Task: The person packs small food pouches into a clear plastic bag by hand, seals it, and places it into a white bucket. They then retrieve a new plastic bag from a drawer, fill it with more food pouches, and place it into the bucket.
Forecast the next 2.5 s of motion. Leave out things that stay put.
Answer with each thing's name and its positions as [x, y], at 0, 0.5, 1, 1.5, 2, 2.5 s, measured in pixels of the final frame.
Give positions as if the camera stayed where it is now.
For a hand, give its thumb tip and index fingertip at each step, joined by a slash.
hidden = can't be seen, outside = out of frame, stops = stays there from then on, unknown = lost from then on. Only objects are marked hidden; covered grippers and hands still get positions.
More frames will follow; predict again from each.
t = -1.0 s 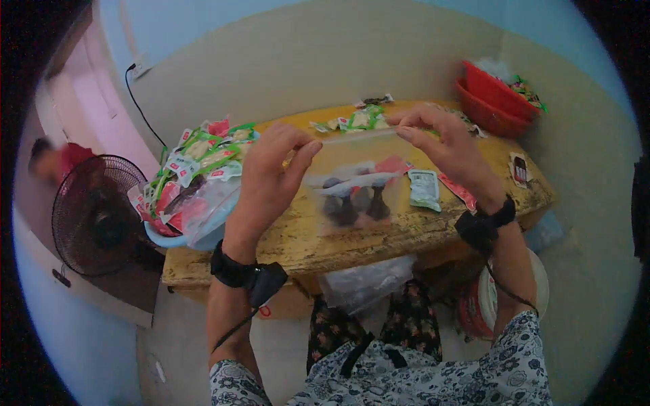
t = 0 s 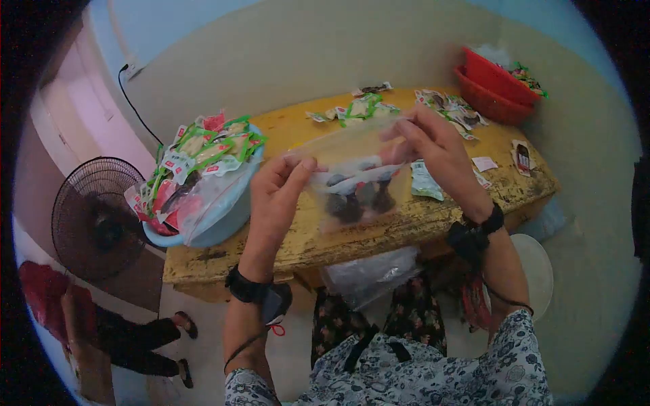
clear plastic bag of food pouches: [357, 183] [356, 194] [346, 205] [358, 187] [498, 220] [493, 277]
left hand: [313, 166]/[314, 162] [309, 169]/[315, 154] [308, 176]/[320, 173] [302, 177]/[310, 181] [300, 227]/[302, 223] [285, 232]/[281, 226]
right hand: [402, 126]/[396, 129] [390, 160]/[390, 158] [357, 201]/[353, 177] [378, 179]/[377, 167] [512, 229]/[511, 221] [504, 280]/[506, 275]

